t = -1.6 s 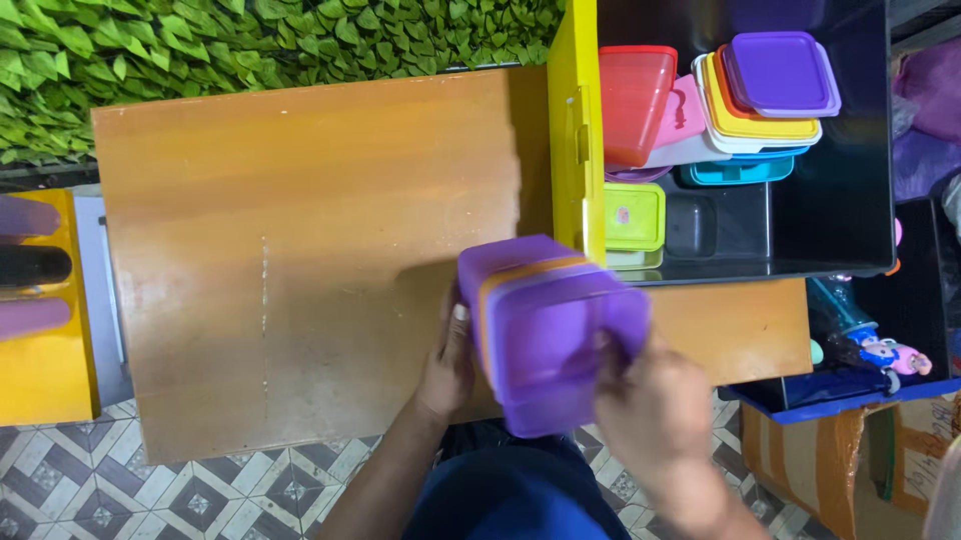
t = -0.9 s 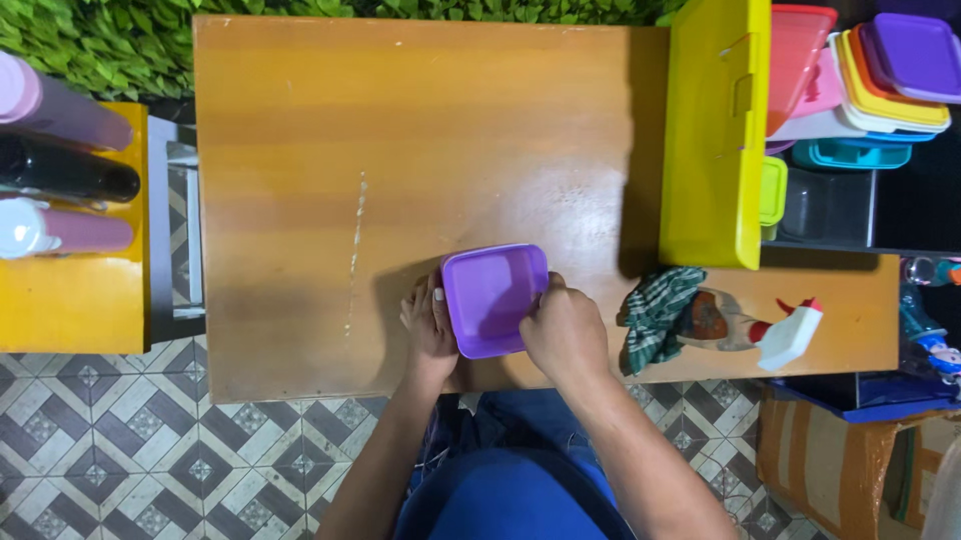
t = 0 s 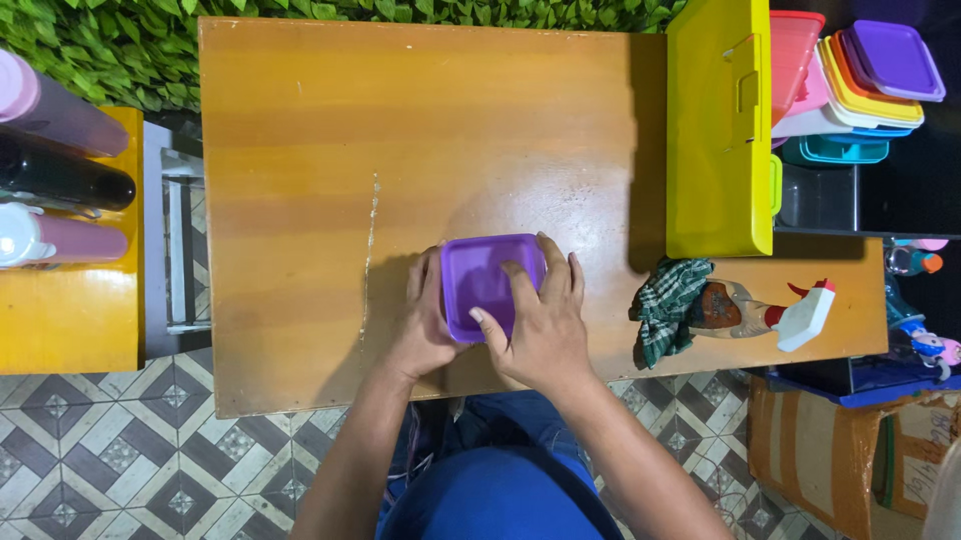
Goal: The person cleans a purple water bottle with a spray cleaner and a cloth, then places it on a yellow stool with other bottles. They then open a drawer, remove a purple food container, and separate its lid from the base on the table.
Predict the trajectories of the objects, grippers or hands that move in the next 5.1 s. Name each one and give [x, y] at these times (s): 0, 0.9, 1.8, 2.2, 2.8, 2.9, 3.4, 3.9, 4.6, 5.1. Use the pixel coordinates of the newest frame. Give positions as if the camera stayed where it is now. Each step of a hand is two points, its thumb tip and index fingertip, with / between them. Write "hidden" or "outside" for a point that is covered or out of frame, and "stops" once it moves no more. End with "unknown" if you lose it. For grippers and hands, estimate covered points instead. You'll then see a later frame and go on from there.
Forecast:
purple square container: [493, 285] [487, 292] [616, 263] [593, 281] [553, 278] [543, 278] [518, 286] stops
left hand: [484, 336]/[445, 244] [477, 335]/[452, 247] [504, 346]/[452, 250] [501, 346]/[422, 261] [497, 341]/[433, 257] [494, 341]/[435, 259] [497, 344]/[431, 266] [501, 351]/[435, 266] [466, 316]/[436, 270] [475, 320]/[440, 270]
right hand: [475, 311]/[511, 263] [453, 346]/[468, 330] [590, 280]/[595, 281] [555, 289]/[565, 293] [536, 325]/[525, 297] [544, 325]/[533, 292] [515, 286]/[524, 270] [526, 286]/[534, 275] [447, 339]/[461, 338] [452, 338]/[464, 338]

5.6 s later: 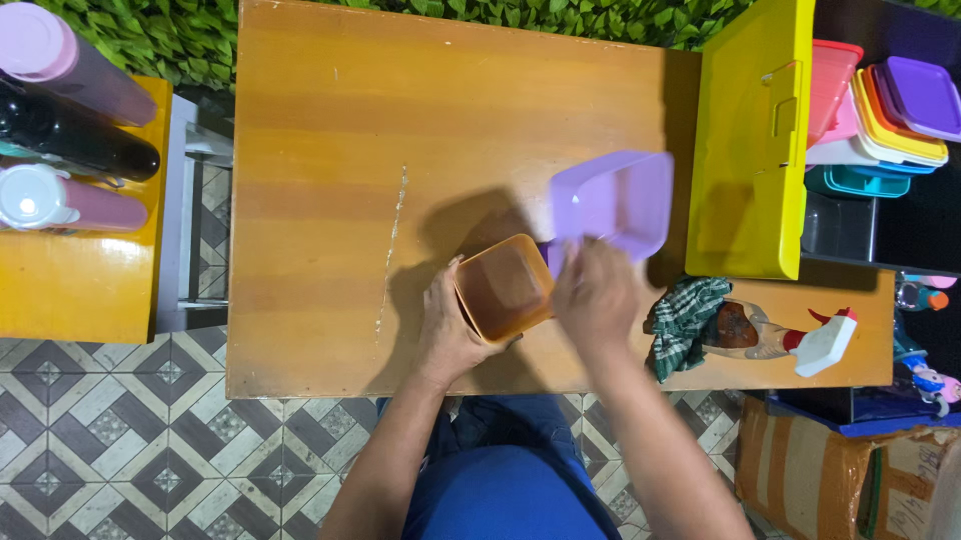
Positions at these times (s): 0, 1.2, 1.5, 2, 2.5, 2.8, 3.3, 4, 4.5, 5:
lilac square container: [611, 206] [541, 194] stops
orange square container: [505, 288] [503, 288] [506, 286] [503, 282] [504, 285] [522, 264] [492, 307] [495, 324] [549, 263] [603, 172]
purple square container: hidden [480, 256] [478, 256] [476, 253] [471, 258] [480, 294] [446, 314] [446, 326] stops
left hand: [518, 339]/[454, 260] [495, 322]/[455, 266] [489, 313]/[454, 262] [488, 311]/[450, 261] [487, 314]/[451, 261] [492, 365]/[415, 263] [438, 329]/[450, 302] [423, 318]/[444, 309] [402, 327]/[429, 312] [398, 333]/[430, 320]
right hand: [565, 254]/[578, 243] [458, 333]/[474, 326] [463, 328]/[478, 325] [463, 324]/[474, 323] [467, 328]/[475, 324] [529, 281]/[524, 301] [479, 351]/[471, 336] [527, 338]/[520, 342] [520, 305]/[537, 294] [564, 212]/[578, 221]

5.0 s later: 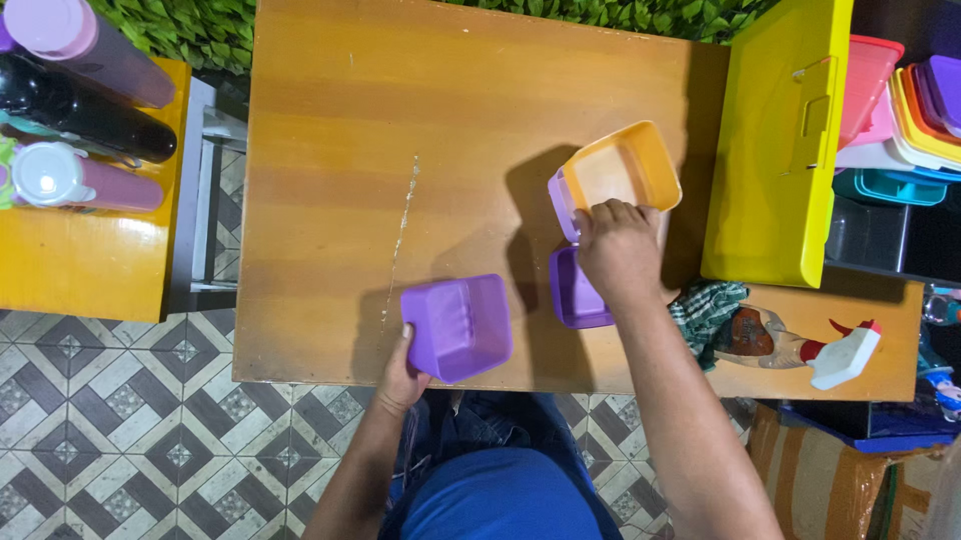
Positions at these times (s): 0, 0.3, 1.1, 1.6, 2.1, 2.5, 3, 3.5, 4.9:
purple square container: [578, 288] [578, 288] [633, 314] [612, 185] [618, 175] [659, 138] stops
lilac square container: [563, 202] [563, 202] [563, 202] [563, 202] [543, 198] [589, 163] stops
orange square container: [622, 174] [607, 190] [613, 192] [613, 192] [568, 191] [603, 157] stops
purple square container: [456, 327] [451, 326] [464, 324] [462, 325] [465, 328] [462, 328] [497, 300] [525, 276] [493, 275]
spray bottle with white trigger head: [788, 347] [788, 347] [788, 347] [788, 347] [788, 347] [788, 347] [788, 347] [788, 347] [554, 388]
left hand: [405, 325]/[437, 314] [398, 325]/[434, 312] [410, 321]/[446, 309] [407, 323]/[442, 311] [411, 326]/[445, 312] [406, 326]/[444, 314] [447, 321]/[449, 324] [502, 324]/[466, 253] [494, 315]/[441, 262]
right hand: [579, 213]/[593, 223] [567, 243]/[604, 211] [602, 349]/[663, 332] [583, 241]/[660, 207] [565, 228]/[643, 198] [599, 213]/[687, 190] [542, 330]/[558, 291] [583, 325]/[610, 293] [529, 359]/[520, 340]

